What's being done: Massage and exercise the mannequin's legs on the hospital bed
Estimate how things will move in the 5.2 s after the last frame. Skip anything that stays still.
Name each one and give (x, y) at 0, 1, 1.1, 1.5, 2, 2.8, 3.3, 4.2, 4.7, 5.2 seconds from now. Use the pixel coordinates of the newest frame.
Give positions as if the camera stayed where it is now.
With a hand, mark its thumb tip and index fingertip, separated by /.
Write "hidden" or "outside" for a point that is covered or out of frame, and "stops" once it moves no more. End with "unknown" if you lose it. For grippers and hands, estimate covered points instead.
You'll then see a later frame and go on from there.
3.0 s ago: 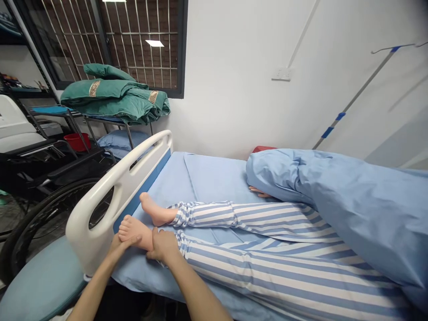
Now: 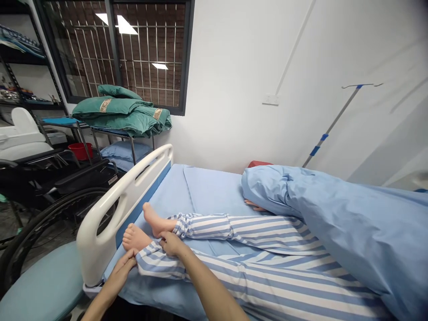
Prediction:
mannequin in striped pajamas: (274, 257) (268, 253) (267, 253) (265, 244) (261, 245) (271, 258) stops
left hand: (139, 256)/(136, 263) (159, 270)/(158, 268) (159, 269)/(159, 267) (169, 228)/(171, 225) (163, 232)/(162, 232) (175, 214)/(176, 215) (184, 206)/(185, 213) (205, 198)/(204, 205) (208, 204)/(209, 211) (220, 204)/(221, 212)
right hand: (161, 243)/(157, 239) (170, 218)/(169, 218) (168, 217)/(167, 218) (163, 206)/(162, 207) (166, 219)/(161, 216) (178, 206)/(177, 215) (187, 201)/(185, 210) (208, 200)/(206, 209) (214, 200)/(213, 210) (223, 200)/(222, 207)

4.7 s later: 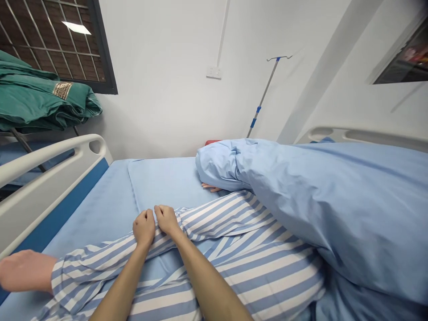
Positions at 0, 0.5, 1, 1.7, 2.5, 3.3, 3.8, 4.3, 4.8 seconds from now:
left hand: (150, 211)/(153, 220) (166, 207)/(168, 216) (182, 200)/(185, 208) (195, 197)/(198, 207) (210, 193)/(213, 202) (219, 188)/(223, 195) (229, 187)/(231, 196) (203, 195)/(204, 204) (112, 229)/(109, 244)
right hand: (156, 205)/(156, 218) (169, 199)/(169, 210) (186, 193)/(187, 203) (199, 190)/(200, 200) (212, 186)/(214, 196) (224, 185)/(222, 193) (235, 180)/(230, 188) (237, 182)/(233, 190) (234, 183)/(232, 191)

